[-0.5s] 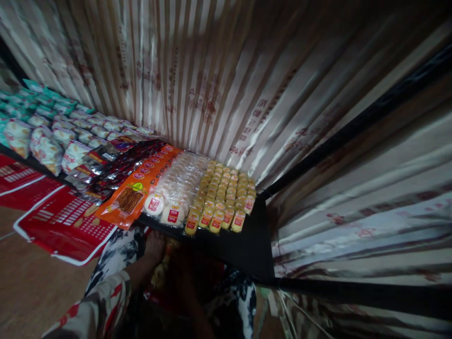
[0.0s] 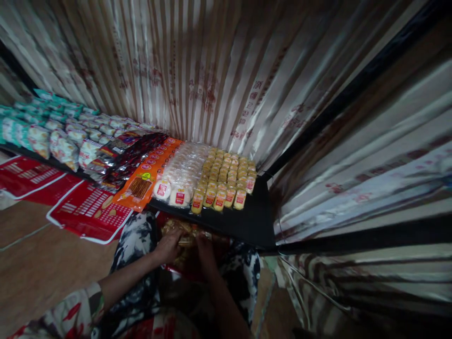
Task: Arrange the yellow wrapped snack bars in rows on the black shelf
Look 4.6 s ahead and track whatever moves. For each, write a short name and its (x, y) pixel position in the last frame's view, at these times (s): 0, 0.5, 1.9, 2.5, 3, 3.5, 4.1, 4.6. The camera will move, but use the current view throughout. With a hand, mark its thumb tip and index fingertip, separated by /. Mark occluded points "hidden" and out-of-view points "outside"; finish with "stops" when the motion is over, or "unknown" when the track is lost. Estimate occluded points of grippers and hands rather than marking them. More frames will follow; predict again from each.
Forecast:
yellow wrapped snack bar: hidden (206, 239) (259, 207) (259, 190) (253, 188) (251, 191) stops
left hand: (175, 247)/(186, 235) (197, 241)/(200, 229) (257, 205)/(265, 200) (263, 209)/(268, 201) (261, 207)/(270, 202) (266, 234)/(277, 223) (180, 247)/(186, 245) (183, 249)/(187, 245)
right hand: (196, 235)/(193, 234) (215, 244)/(213, 235) (263, 212)/(264, 208) (260, 198)/(262, 192) (256, 199)/(256, 192) (253, 200)/(255, 194) (195, 245)/(191, 239) (197, 241)/(195, 236)

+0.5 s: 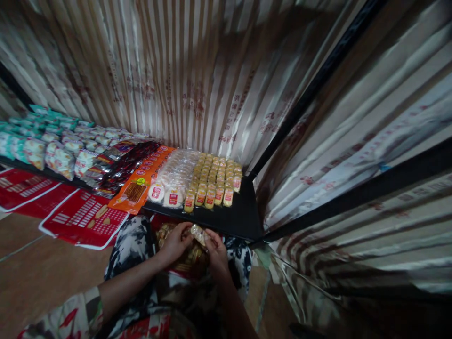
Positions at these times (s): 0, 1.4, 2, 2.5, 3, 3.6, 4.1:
yellow wrapped snack bar: (199, 234) (244, 201) (245, 187) (239, 186) stops
left hand: (190, 235)/(193, 225) (241, 198)/(248, 194) (248, 203)/(252, 196) (246, 201)/(254, 197) (249, 222)/(258, 212) (176, 246)/(181, 245) (178, 250)/(183, 246)
right hand: (206, 236)/(205, 230) (247, 205)/(249, 202) (245, 193)/(247, 189) (243, 196)/(243, 189) (239, 196)/(241, 191) (189, 242)/(185, 237) (191, 240)/(190, 236)

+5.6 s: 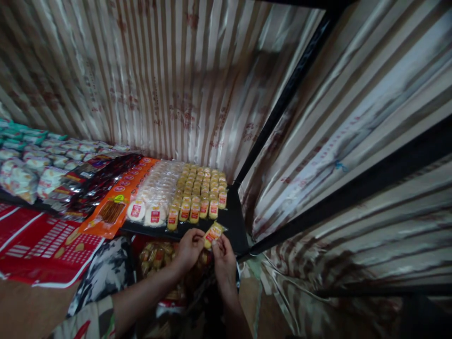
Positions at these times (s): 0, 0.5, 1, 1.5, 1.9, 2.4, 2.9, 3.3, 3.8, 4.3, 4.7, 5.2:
yellow wrapped snack bar: (213, 235) (229, 206) (223, 206) stops
yellow wrapped snack bar: hidden hidden hidden hidden hidden hidden hidden hidden (192, 249) (224, 225) (237, 202) (234, 183)
left hand: (203, 239)/(204, 237) (229, 220)/(229, 211) (227, 217)/(227, 209) (220, 243)/(225, 230) (173, 277)/(182, 265) (160, 270)/(165, 262) (160, 264)/(166, 251) (167, 269)/(172, 256) (189, 258)/(189, 252) (215, 232)/(218, 222) (231, 209)/(238, 202) (235, 193)/(236, 190)
right hand: (215, 240)/(218, 232) (232, 211)/(232, 203) (227, 212)/(227, 201) (224, 222)/(224, 215) (180, 262)/(174, 254) (170, 258)/(166, 256) (172, 260)/(170, 254) (177, 260)/(175, 246) (191, 257)/(192, 247) (227, 231)/(230, 222) (242, 205)/(244, 200) (238, 186)/(240, 181)

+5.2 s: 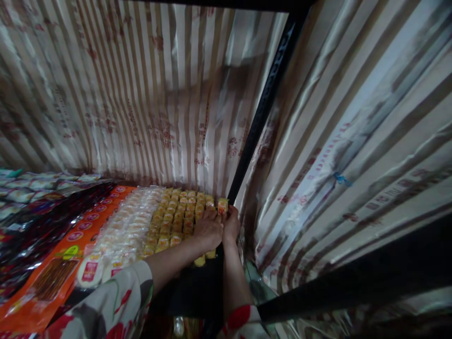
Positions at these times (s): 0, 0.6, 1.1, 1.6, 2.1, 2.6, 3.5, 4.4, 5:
yellow wrapped snack bar: hidden hidden hidden hidden hidden hidden hidden (195, 284) (227, 213)
left hand: (222, 225)/(223, 219) (217, 229)/(220, 221) (217, 228)/(220, 217) (216, 236)/(220, 226) outside outside outside/(124, 326) (187, 291)/(193, 267) (223, 222)/(229, 214)
right hand: (226, 213)/(229, 206) (223, 209)/(223, 205) (219, 211)/(219, 208) (223, 216)/(220, 212) (192, 302)/(192, 290) outside/(124, 331) (135, 335)/(136, 330) (198, 300)/(200, 277) (228, 219)/(229, 211)

